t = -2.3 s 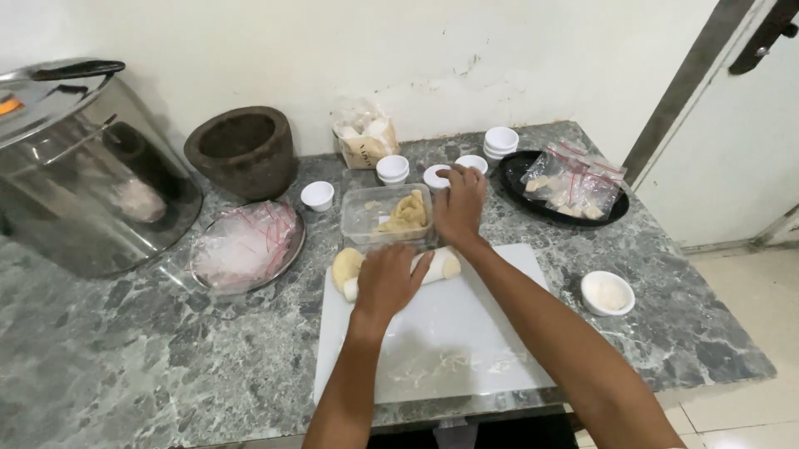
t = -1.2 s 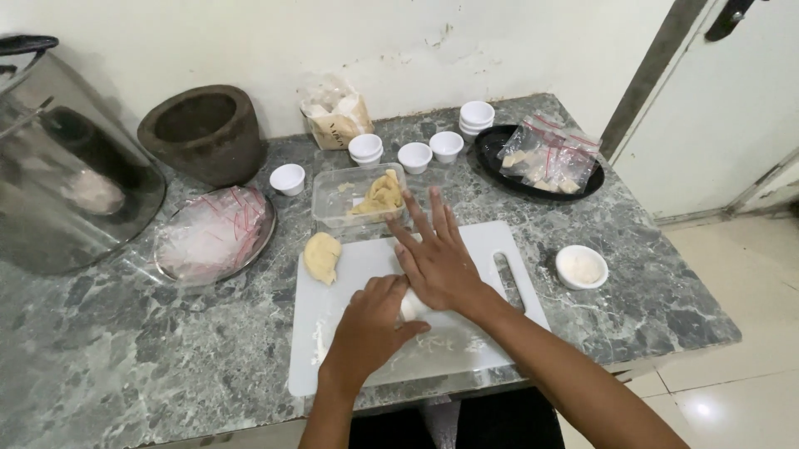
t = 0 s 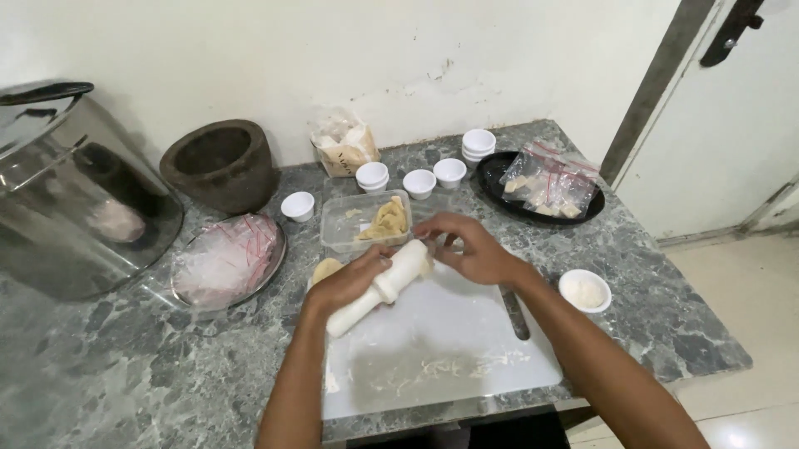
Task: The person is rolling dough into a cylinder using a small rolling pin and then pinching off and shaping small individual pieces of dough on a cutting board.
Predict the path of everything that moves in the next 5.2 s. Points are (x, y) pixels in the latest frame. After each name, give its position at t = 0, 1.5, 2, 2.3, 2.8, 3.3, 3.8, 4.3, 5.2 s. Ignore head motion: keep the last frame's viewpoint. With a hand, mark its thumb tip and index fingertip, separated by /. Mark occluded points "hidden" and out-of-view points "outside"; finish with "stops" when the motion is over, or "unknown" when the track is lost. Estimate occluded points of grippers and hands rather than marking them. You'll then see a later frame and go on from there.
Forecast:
white pestle-shaped rolling pin: (380, 288) (375, 272) stops
small flat piece of dough: (426, 267) (439, 291) stops
left hand: (392, 257)/(398, 258) (424, 264)/(425, 250) (427, 279)/(426, 266) (431, 285)/(431, 280) (429, 287)/(427, 289) (425, 290)/(428, 294) (424, 285)/(428, 289) (427, 287)/(432, 287) (413, 282)/(422, 273)
right hand: (429, 251)/(413, 231) (437, 287)/(431, 280) (440, 282)/(431, 274) (441, 285)/(435, 282) (451, 280)/(440, 284) (452, 283)/(443, 288) (456, 291)/(446, 296) (455, 287)/(449, 295) (442, 296)/(430, 289)

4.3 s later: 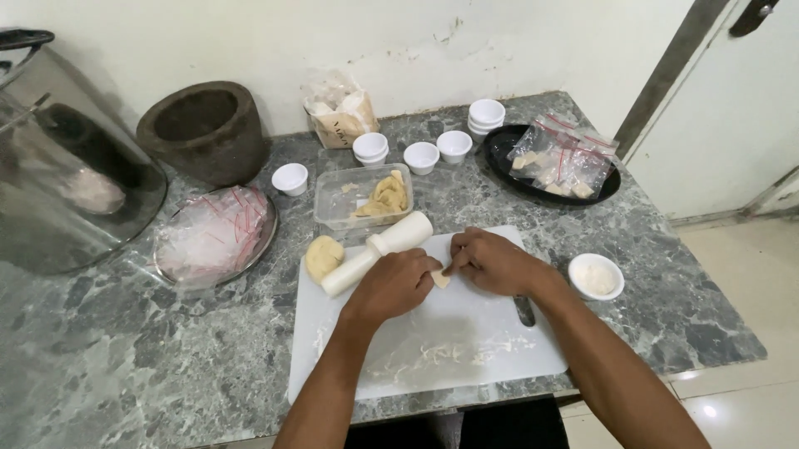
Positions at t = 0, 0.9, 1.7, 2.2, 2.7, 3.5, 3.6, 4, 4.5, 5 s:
left hand: (429, 271)/(434, 270) (414, 265)/(424, 255) (425, 266)/(425, 264) (429, 279)/(428, 271) (418, 279)/(423, 279) (420, 277)/(429, 276) (425, 272)/(434, 270) (421, 278)/(431, 277) (417, 272)/(414, 282) (417, 272)/(412, 283)
right hand: (459, 271)/(452, 279) (446, 280)/(432, 272) (441, 271)/(438, 268) (450, 272)/(443, 275) (460, 268)/(445, 276) (457, 278)/(447, 282) (458, 278)/(447, 283) (454, 280)/(443, 284) (450, 278)/(443, 284) (447, 283)/(438, 286)

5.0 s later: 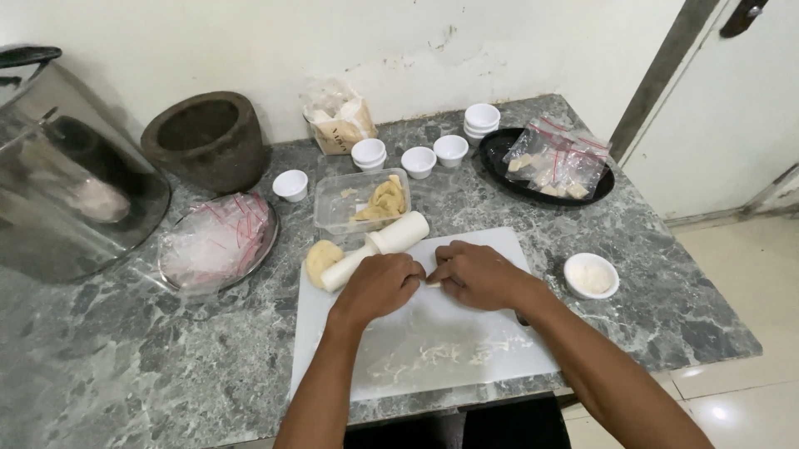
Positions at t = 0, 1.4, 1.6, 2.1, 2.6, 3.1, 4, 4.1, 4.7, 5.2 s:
left hand: (414, 275)/(411, 286) (419, 282)/(420, 287) (415, 271)/(418, 274) (418, 269)/(419, 273) (419, 282)/(421, 286) (429, 284)/(426, 288) (426, 280)/(431, 283) (424, 279)/(430, 281) (427, 279)/(432, 276) (422, 273)/(427, 270)
right hand: (445, 285)/(436, 289) (453, 282)/(445, 287) (449, 270)/(439, 272) (448, 267)/(431, 273) (452, 279)/(444, 280) (453, 288)/(446, 289) (465, 291)/(453, 295) (465, 291)/(455, 296) (460, 277)/(449, 282) (460, 274)/(451, 281)

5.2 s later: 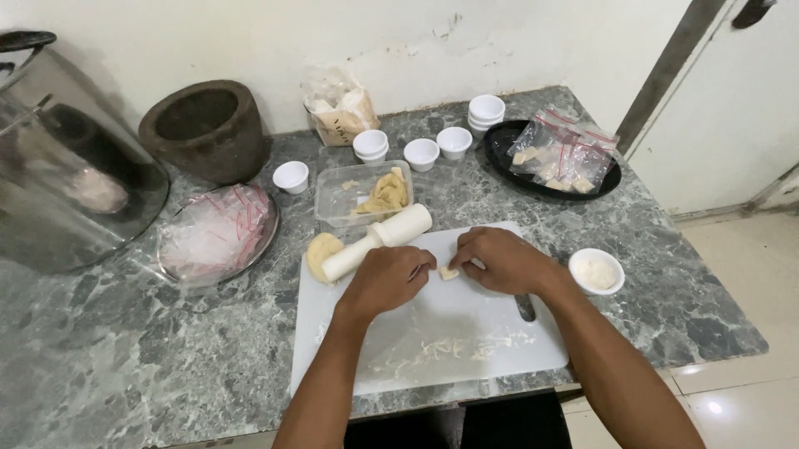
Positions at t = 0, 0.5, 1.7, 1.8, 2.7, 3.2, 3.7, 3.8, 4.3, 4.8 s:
small flat piece of dough: (448, 272) (449, 274) (444, 268) (444, 268) (442, 268) (443, 264) (442, 267) (441, 272) (448, 300) (458, 322)
left hand: (425, 267)/(430, 264) (432, 274)/(437, 276) (436, 270)/(437, 267) (438, 269)/(437, 265) (435, 268)/(432, 273) (418, 241)/(434, 258) (434, 269)/(432, 273) (434, 271)/(432, 273) (425, 264)/(433, 260) (424, 266)/(430, 266)
right hand: (464, 267)/(455, 274) (461, 276)/(450, 281) (446, 263)/(438, 255) (449, 268)/(440, 257) (453, 262)/(446, 256) (448, 267)/(443, 254) (447, 273)/(439, 264) (446, 278)/(438, 269) (451, 303)/(446, 298) (476, 318)/(456, 315)

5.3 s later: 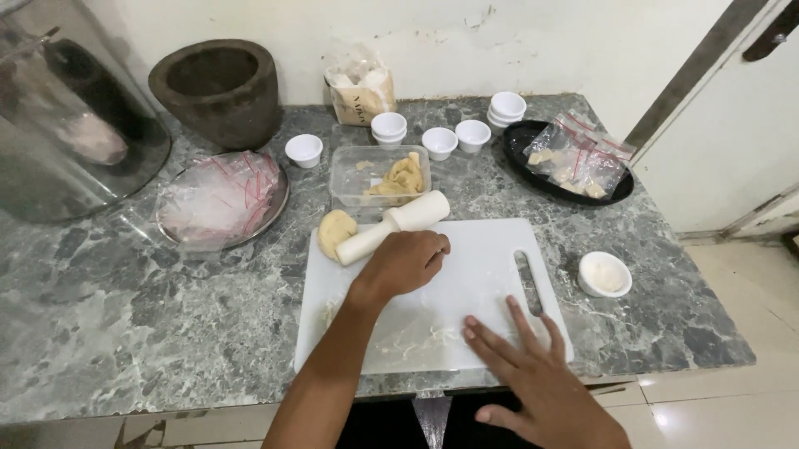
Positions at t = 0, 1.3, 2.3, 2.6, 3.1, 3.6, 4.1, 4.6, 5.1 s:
small flat piece of dough: hidden (456, 298) (462, 286) (464, 283) (479, 300) (494, 316) (508, 332) (509, 312) (510, 320)
right hand: (470, 416)/(465, 326) (479, 309)/(463, 293) (451, 298)/(438, 295) (475, 282)/(451, 275) (483, 291)/(469, 292) (509, 325)/(501, 320) (506, 337)/(495, 332) (510, 318)/(499, 302) (511, 316)/(496, 318)

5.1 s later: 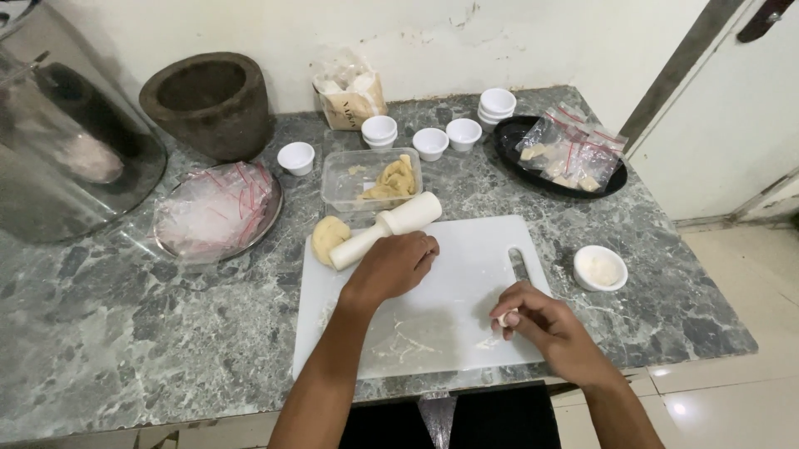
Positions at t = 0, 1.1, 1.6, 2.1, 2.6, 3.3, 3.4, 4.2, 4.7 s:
small flat piece of dough: (506, 319) hidden (497, 302) (486, 321) (489, 320) (458, 302) (453, 293) (452, 281) (452, 273)
left hand: (429, 254)/(427, 263) (428, 257)/(427, 264) (430, 257)/(428, 264) (429, 256)/(426, 264) (429, 256)/(426, 265) (430, 257)/(426, 265) (430, 257)/(426, 266) (425, 225)/(422, 222) (315, 188)/(313, 199)
right hand: (506, 315)/(491, 317) (497, 334)/(480, 324) (503, 303)/(496, 292) (491, 332)/(482, 318) (488, 331)/(480, 316) (475, 339)/(457, 304) (467, 330)/(451, 293) (455, 282)/(452, 276) (464, 224)/(467, 230)

